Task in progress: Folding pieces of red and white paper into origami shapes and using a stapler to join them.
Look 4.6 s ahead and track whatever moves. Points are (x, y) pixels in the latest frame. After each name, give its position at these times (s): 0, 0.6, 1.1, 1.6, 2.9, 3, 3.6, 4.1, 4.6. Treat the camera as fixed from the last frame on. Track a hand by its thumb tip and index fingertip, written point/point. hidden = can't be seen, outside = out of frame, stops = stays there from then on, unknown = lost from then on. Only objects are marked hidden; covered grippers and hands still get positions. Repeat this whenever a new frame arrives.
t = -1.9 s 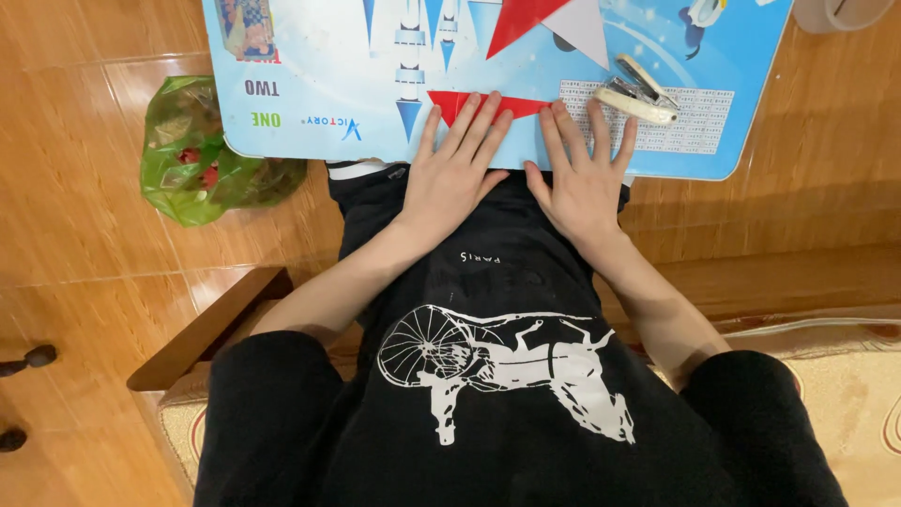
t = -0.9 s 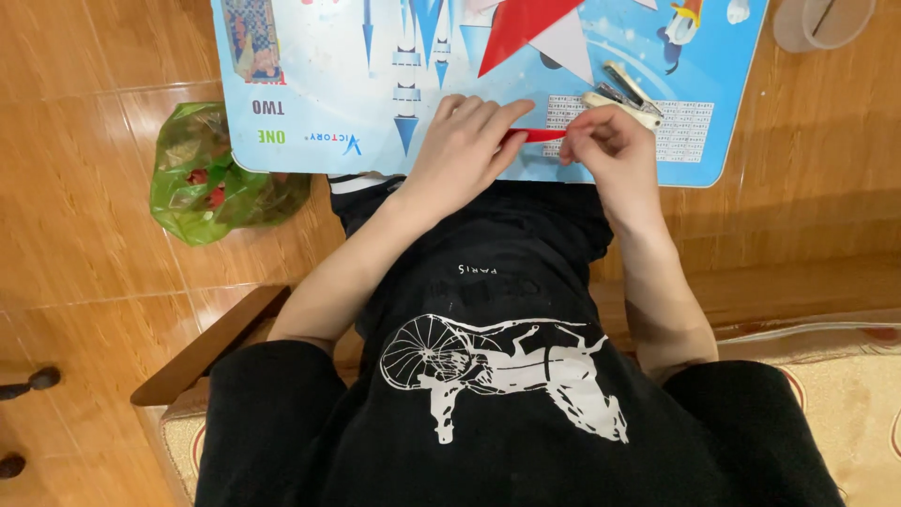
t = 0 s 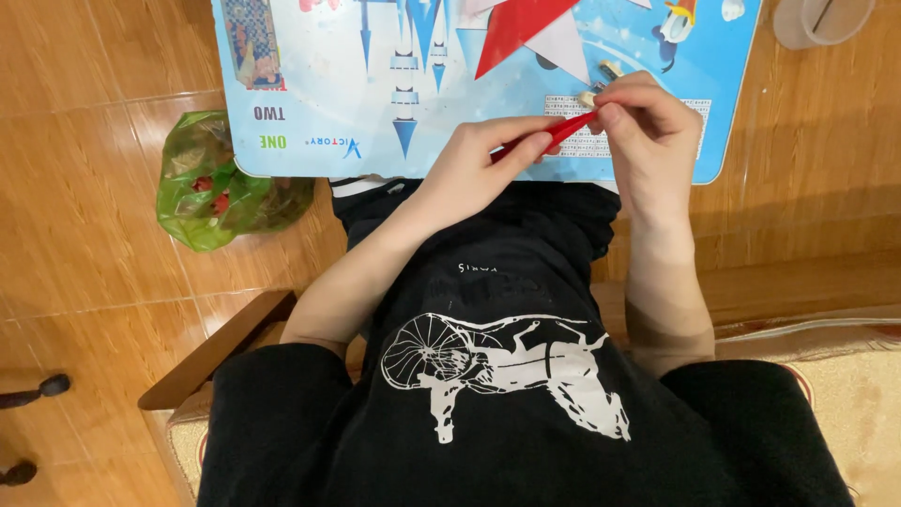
red folded paper cone: (552, 135) (513, 123) (525, 109) (538, 109) (542, 64) (542, 70) (571, 75) (558, 147) (561, 128)
left hand: (546, 145)/(556, 123) (516, 117)/(528, 96) (479, 87)/(493, 77) (517, 116)/(507, 104) (504, 79)/(523, 68) (502, 80)/(527, 69) (528, 109)/(546, 75) (536, 177)/(562, 139) (547, 145)/(552, 105)
right hand: (602, 110)/(601, 106) (532, 149)/(545, 66) (559, 105)/(561, 102) (539, 119)/(552, 72) (520, 119)/(527, 95) (528, 113)/(531, 97) (564, 101)/(564, 91) (570, 133)/(565, 129) (581, 115)/(573, 115)

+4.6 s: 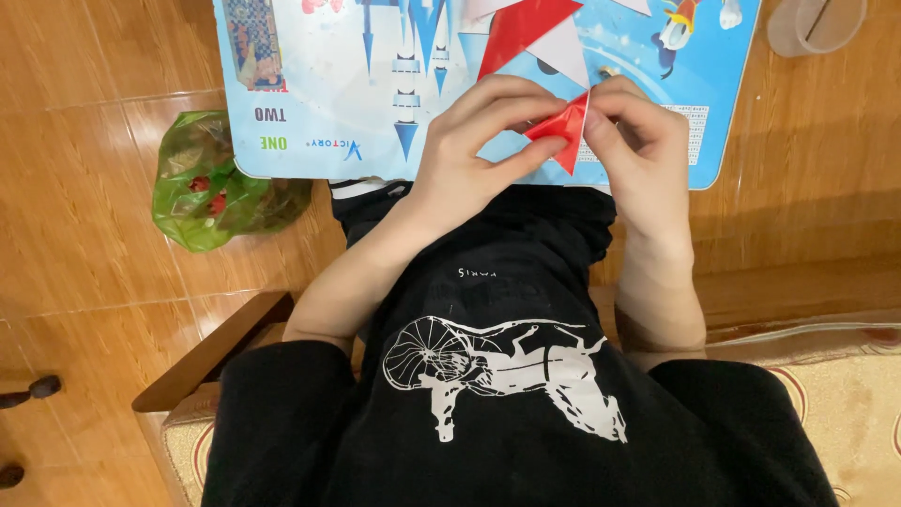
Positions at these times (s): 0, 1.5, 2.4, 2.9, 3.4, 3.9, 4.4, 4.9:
red folded paper cone: (566, 130) (581, 137) (624, 134) (617, 131) (596, 148) (504, 94) (545, 136) (566, 182)
cream stapler: (607, 75) (607, 75) (607, 75) (607, 75) (607, 75) (607, 75) (609, 106) (622, 149)
left hand: (552, 146)/(558, 106) (513, 111)/(541, 128) (544, 155)/(563, 125) (537, 157)/(564, 131) (520, 159)/(550, 145) (486, 136)/(501, 115) (508, 145)/(520, 129) (506, 189)/(532, 166)
right hand: (585, 117)/(577, 117) (548, 156)/(556, 157) (578, 145)/(582, 130) (572, 146)/(576, 129) (626, 150)/(608, 147) (631, 119)/(631, 102) (599, 121)/(616, 92) (654, 135)/(604, 148)

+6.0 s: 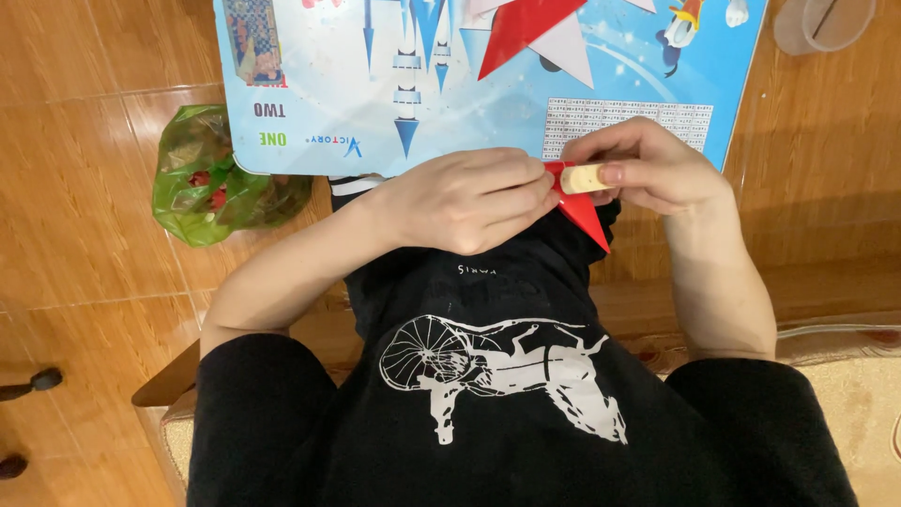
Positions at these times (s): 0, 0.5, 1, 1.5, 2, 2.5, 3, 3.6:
red folded paper cone: (577, 204) (544, 122) (546, 96) (483, 60) (493, 53) (535, 121) (537, 125) (500, 80)
cream stapler: (591, 177) (574, 151) (568, 132) (569, 120) (622, 92) (636, 97) stops
left hand: (533, 204)/(556, 187) (540, 162)/(537, 123) (534, 139)/(531, 104) (457, 72)/(474, 63) (458, 67)/(457, 30) (516, 111)/(528, 85) (535, 134)/(539, 116) (507, 87)/(501, 82)
right hand: (609, 173)/(571, 161) (560, 164)/(562, 125) (554, 151)/(565, 106) (559, 141)/(576, 92) (597, 102)/(624, 61) (552, 99)/(548, 84) (557, 78)/(549, 85) (550, 95)/(536, 69)

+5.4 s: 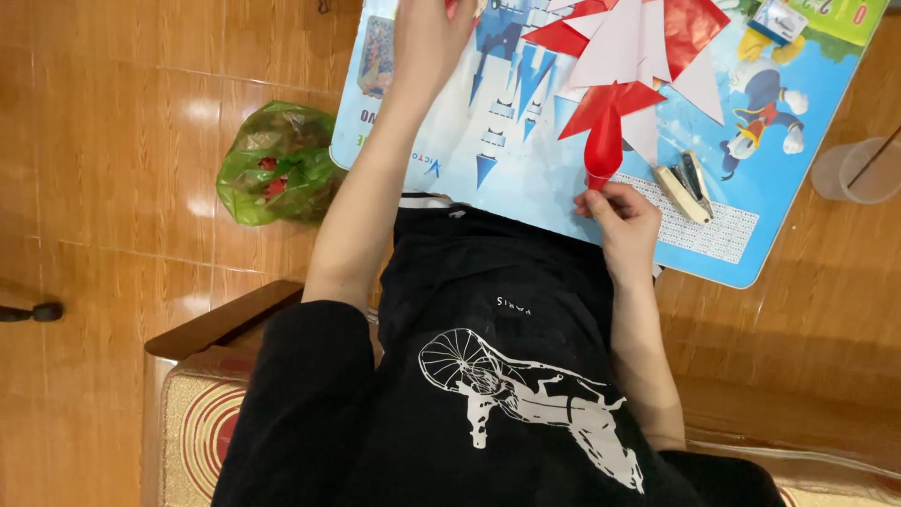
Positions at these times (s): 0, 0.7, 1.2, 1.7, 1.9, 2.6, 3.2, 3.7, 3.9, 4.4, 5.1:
red folded paper cone: (604, 144) (554, 160) (506, 29) (449, 5) outside stops
red and white paper triangle: (612, 103) (612, 103) (612, 103) (612, 103) (612, 103) (612, 103) (761, 148) (652, 139) (630, 154) (574, 157) (574, 157)
red and white paper triangle: (611, 51) (611, 51) (611, 51) (611, 51) (636, 55) (618, 73) (564, 22) (564, 22) (564, 22) (536, 36) (603, 61)
red and white paper triangle: (690, 31) (690, 31) (690, 31) (690, 31) (690, 31) (690, 31) (690, 31) (690, 31) (690, 31) (669, 24) (716, 26)
left hand: outside (548, 173)/(553, 131) (534, 69)/(519, 28) unknown
right hand: (591, 194)/(592, 190) (560, 177)/(556, 163) (584, 176)/(581, 152) (576, 181)/(568, 164) (576, 181)/(568, 164) (619, 164)/(614, 153) (735, 178)/(740, 164) (646, 145)/(670, 111) (627, 151)/(642, 130) (672, 40)/(682, 17) (723, 52)/(711, 32)

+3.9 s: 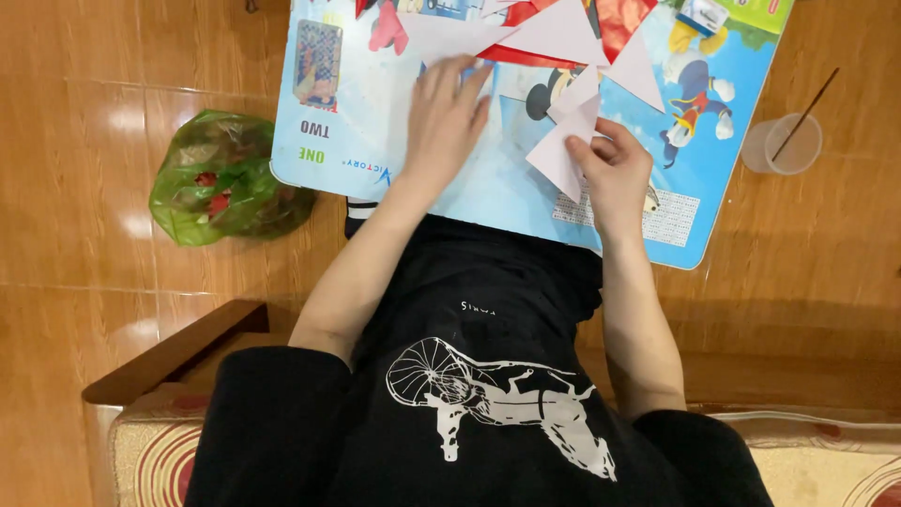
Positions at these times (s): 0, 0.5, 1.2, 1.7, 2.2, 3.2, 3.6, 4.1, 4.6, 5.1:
cream stapler: (649, 199) (649, 199) (649, 199) (649, 199) (649, 199) (649, 199) (649, 199) (649, 199) (624, 165) (552, 228)
red and white paper triangle: (566, 151) (508, 162) (508, 162) (508, 162) (508, 162) (508, 162) (482, 163) (528, 61) (581, 38) (581, 38)
red and white paper triangle: (448, 37) (441, 52) (507, 75) (525, 61) (520, 65) (419, 28) (363, 75) (330, 90) (353, 90) (355, 106)
red and white paper triangle: (560, 34) (560, 34) (567, 38) (504, 176) (532, 173) (557, 117) (508, 132) (551, 42) (595, 35) (595, 35)
red and white paper triangle: (622, 21) (594, 10) (633, 13) (566, 44) (581, 61) hidden hidden hidden hidden hidden
white paper triangle: (574, 96) (574, 96) (574, 96) (574, 96) (574, 96) (574, 96) (574, 96) (574, 96) (574, 96) (558, 162)
left hand: (488, 104)/(487, 74) (428, 89)/(422, 80) (485, 93)/(496, 89) (502, 72)/(509, 67) (501, 83)/(508, 69) (402, 49)/(396, 20) (356, 80)/(355, 62) (336, 98)/(332, 76) (355, 101)/(350, 78) (368, 111)/(365, 91)
right hand: (570, 142)/(582, 119) (599, 28)/(606, 5) (645, 39)/(631, 20) (554, 99)/(549, 63) (546, 105)/(548, 76) (567, 101)/(578, 77) (485, 205)/(491, 166) (534, 103)/(538, 63) (611, 169)/(643, 137) (547, 230)/(566, 202)

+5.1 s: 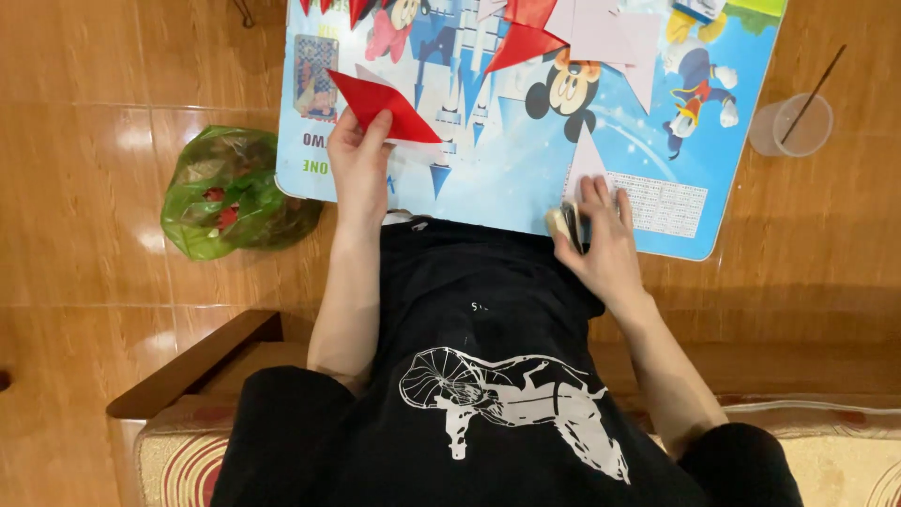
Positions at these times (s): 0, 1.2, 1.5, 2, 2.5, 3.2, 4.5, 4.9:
cream stapler: (569, 227) (699, 102) stops
red and white paper triangle: (383, 108) (609, 154) (617, 159) (613, 159) (610, 161) (608, 161) (575, 173) (568, 175)
white paper triangle: (584, 162) (600, 80) stops
left hand: (384, 111)/(381, 92) (576, 160)/(578, 116) (577, 158)/(582, 141) (576, 158)/(580, 141) (574, 161)/(577, 146) (572, 161)/(576, 145) (554, 164)/(565, 149) (553, 168)/(562, 153)
right hand: (563, 229)/(581, 200) (658, 115)/(657, 108) (672, 116)/(674, 105) (670, 115)/(669, 105) (664, 119)/(665, 108) (661, 121)/(665, 113) (609, 171)/(611, 156) (600, 172)/(612, 161)

